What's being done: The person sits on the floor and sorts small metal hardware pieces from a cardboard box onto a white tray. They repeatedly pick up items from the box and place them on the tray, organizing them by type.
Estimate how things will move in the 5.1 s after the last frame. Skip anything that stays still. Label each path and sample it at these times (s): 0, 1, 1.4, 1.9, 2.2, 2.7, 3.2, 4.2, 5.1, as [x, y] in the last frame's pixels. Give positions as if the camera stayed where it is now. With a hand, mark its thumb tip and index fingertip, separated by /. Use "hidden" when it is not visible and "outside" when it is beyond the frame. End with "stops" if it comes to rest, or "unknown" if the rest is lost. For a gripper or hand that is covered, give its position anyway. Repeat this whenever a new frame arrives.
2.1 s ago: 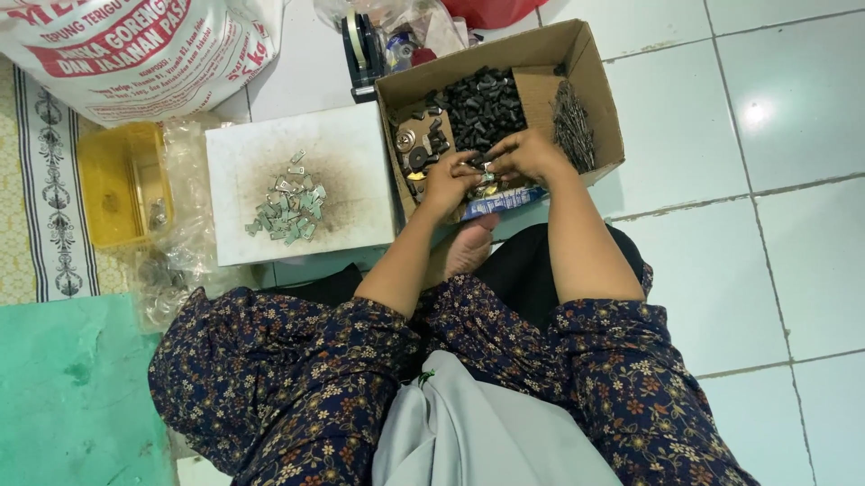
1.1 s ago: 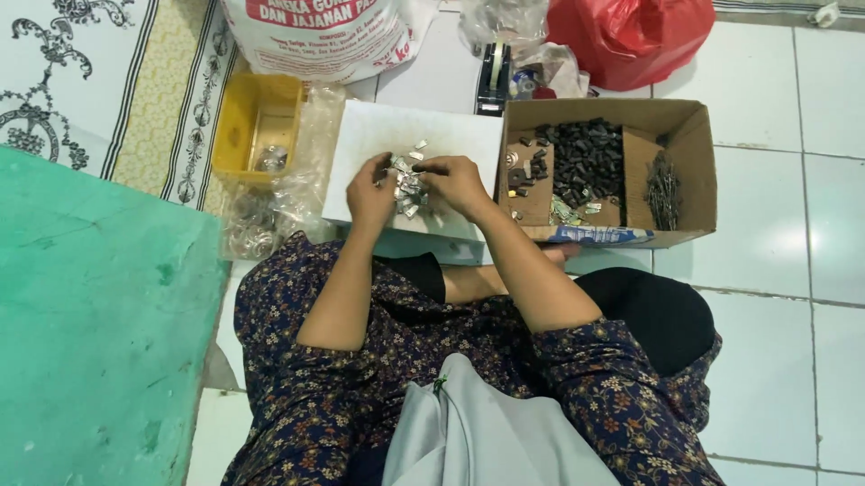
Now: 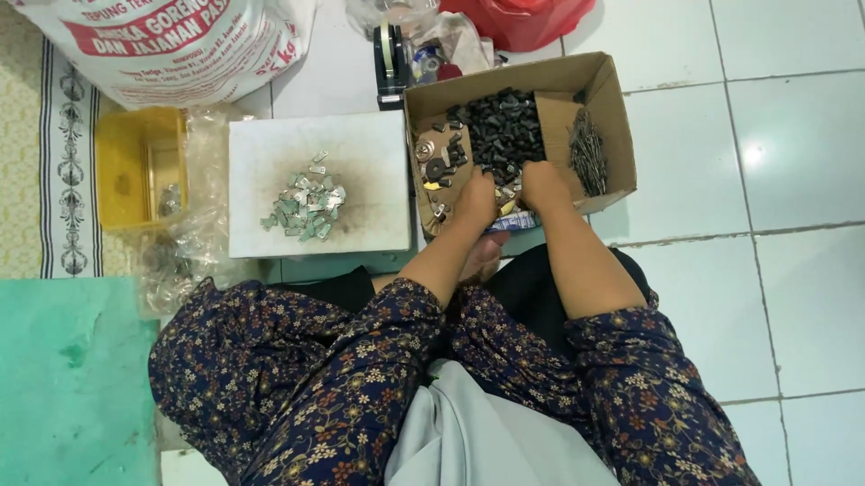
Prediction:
bunch of small silver metal plates: hidden hidden hidden hidden hidden hidden [502, 194] [499, 190] [447, 179]
left hand: [486, 199]/[487, 183] [493, 192]/[494, 190] [499, 200]/[491, 194] [499, 205]/[491, 191] [498, 201]/[490, 182] [496, 203]/[489, 190] [487, 195]/[492, 187] [489, 191]/[493, 186] [447, 179]/[435, 171]
right hand: [528, 182]/[529, 178] [520, 190]/[516, 180] [513, 188]/[514, 180] [518, 188]/[520, 187] [534, 177]/[532, 185] [504, 168]/[506, 156] [511, 195]/[512, 181] [513, 191]/[504, 186] [455, 179]/[459, 166]

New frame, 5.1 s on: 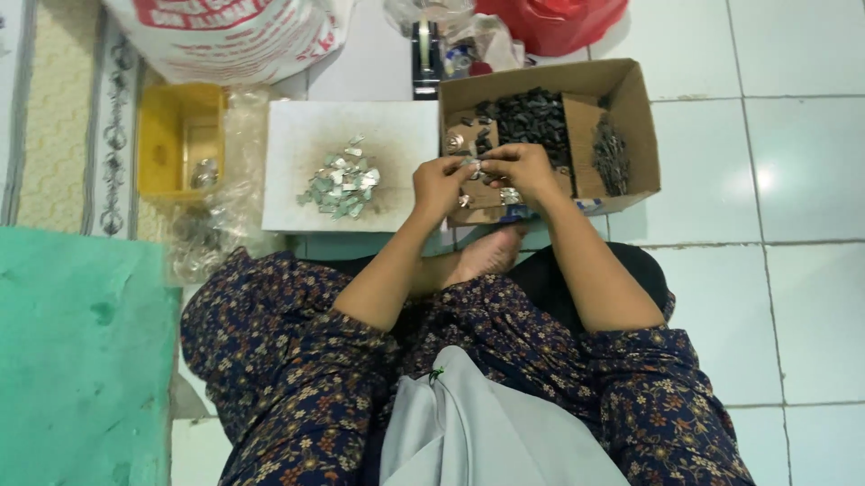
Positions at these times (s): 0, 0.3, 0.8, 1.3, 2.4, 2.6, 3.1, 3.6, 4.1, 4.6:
bunch of small silver metal plates: [474, 166] [378, 179] [329, 169] hidden hidden hidden hidden hidden hidden hidden
left hand: [475, 166]/[463, 159] [374, 176]/[363, 169] [341, 166]/[334, 151] [510, 180]/[518, 174] [499, 190]/[503, 188] [499, 190]/[503, 188] [504, 188]/[506, 182] [505, 197]/[507, 176] [508, 195]/[510, 174] [524, 181]/[515, 158]
right hand: [482, 166]/[486, 156] [382, 175]/[383, 164] [438, 151]/[434, 136] [545, 194]/[553, 185] [540, 192]/[537, 190] [534, 191]/[534, 188] [529, 184]/[529, 179] [521, 182]/[523, 184] [508, 189]/[514, 180] [521, 176]/[527, 166]

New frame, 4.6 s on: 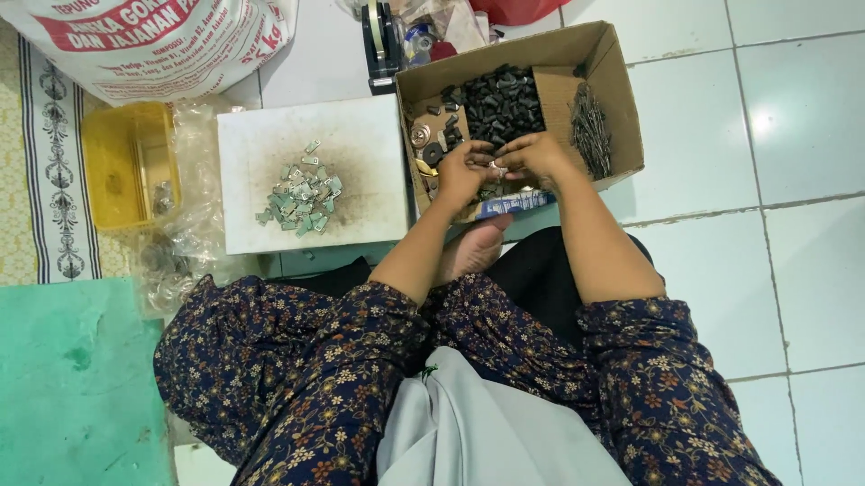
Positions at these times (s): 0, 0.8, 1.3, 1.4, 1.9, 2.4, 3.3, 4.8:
bunch of small silver metal plates: [496, 167] [323, 177] hidden hidden hidden hidden hidden hidden
bunch of small silver metal plates: hidden hidden hidden hidden hidden hidden [510, 179] [496, 153]
left hand: [501, 171]/[490, 146] [326, 183]/[307, 161] [302, 172]/[288, 152] [348, 160]/[340, 141] [496, 185]/[495, 172] [487, 200]/[485, 183] [492, 177]/[493, 176] [492, 151]/[483, 149]
right hand: [497, 166]/[504, 153] [327, 179]/[330, 163] [446, 141]/[443, 123] [492, 143]/[489, 128] [530, 205]/[533, 196] [532, 178]/[533, 176] [532, 182]/[531, 180] [507, 161]/[508, 149]

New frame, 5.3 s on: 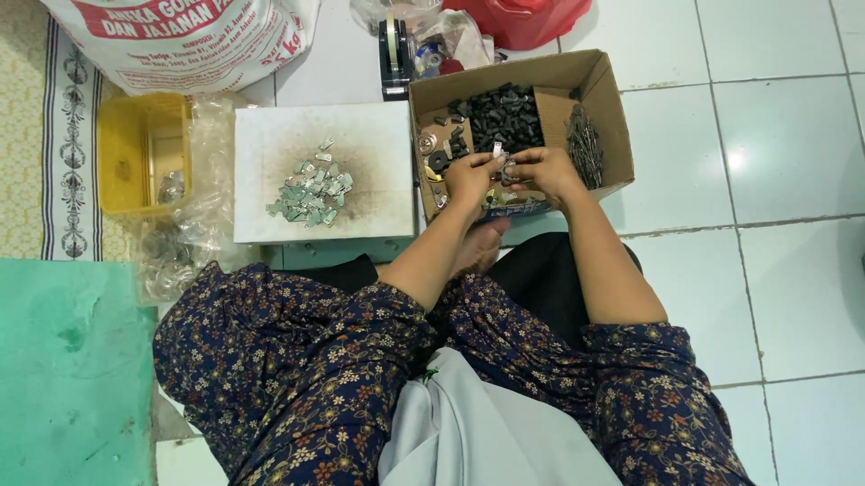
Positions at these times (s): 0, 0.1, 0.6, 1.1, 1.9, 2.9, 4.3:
bunch of small silver metal plates: [499, 157] [496, 156] [477, 153] [481, 156] [296, 176] hidden hidden
silver wing-shaped metal piece: hidden hidden [514, 165] [568, 152] stops
left hand: [501, 157]/[490, 155] [499, 157]/[489, 156] [476, 154]/[469, 155] [481, 155]/[470, 155] [300, 183]/[286, 175] [480, 184]/[479, 179] [477, 178]/[472, 177]
right hand: [504, 175]/[509, 163] [504, 177]/[509, 162] [516, 173]/[518, 161] [569, 138]/[577, 132] [304, 174]/[307, 159] [517, 168]/[511, 159] [513, 166]/[513, 163]

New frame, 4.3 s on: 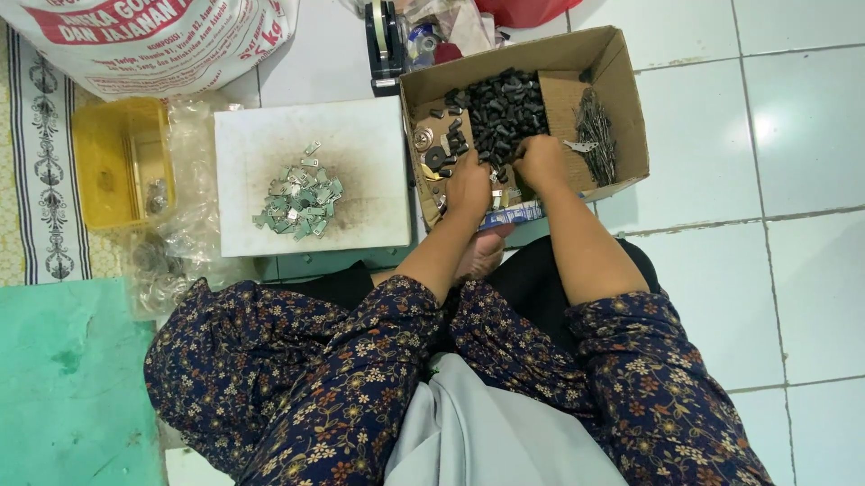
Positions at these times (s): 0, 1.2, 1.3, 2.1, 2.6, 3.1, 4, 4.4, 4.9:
bunch of small silver metal plates: hidden [481, 174] [481, 174] [376, 190] [289, 191] hidden hidden hidden hidden
small silver metal plate: hidden hidden hidden hidden hidden hidden hidden [494, 176] [439, 162]
left hand: [483, 173]/[477, 172] [477, 159]/[471, 152] [477, 157]/[467, 150] [367, 185]/[358, 168] [262, 192]/[254, 178] [306, 198]/[296, 189] [308, 211]/[298, 204] [307, 198]/[301, 194] [316, 198]/[302, 186]
right hand: [521, 159]/[521, 155] [496, 191]/[496, 186] [494, 193]/[495, 188] [383, 194]/[386, 185] [314, 194]/[304, 170] [478, 164]/[480, 145] [496, 185]/[496, 170] [497, 181]/[499, 166] [444, 164]/[441, 150]

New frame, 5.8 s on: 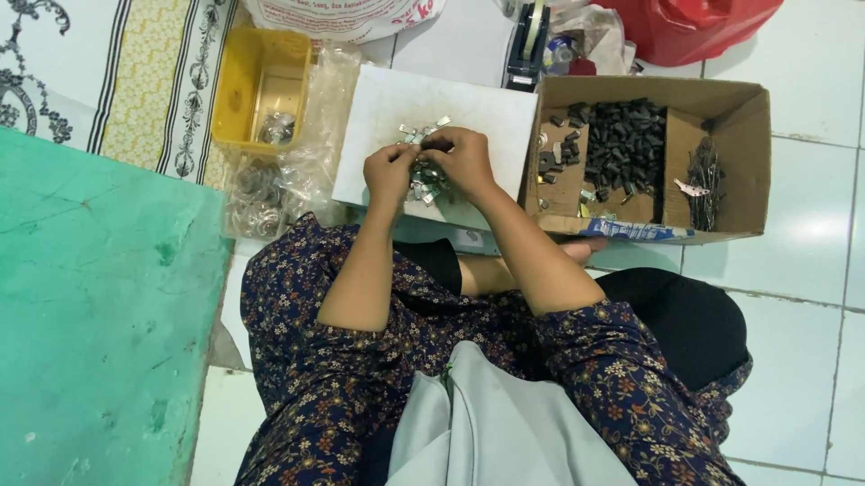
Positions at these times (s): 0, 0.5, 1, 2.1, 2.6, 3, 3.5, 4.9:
left hand: [419, 148]/[417, 150] [419, 158]/[405, 159] [589, 179]/[588, 171] [575, 231]/[573, 224] [578, 213]/[578, 206] [581, 202]/[578, 200] [590, 213]/[590, 206] [573, 191]/[574, 188]
right hand: [421, 154]/[422, 139] [468, 161]/[473, 147] [649, 164]/[658, 147] [612, 225]/[608, 203] [609, 223]/[612, 213] [612, 219]/[609, 203] [604, 227]/[604, 212] [602, 216]/[599, 186]

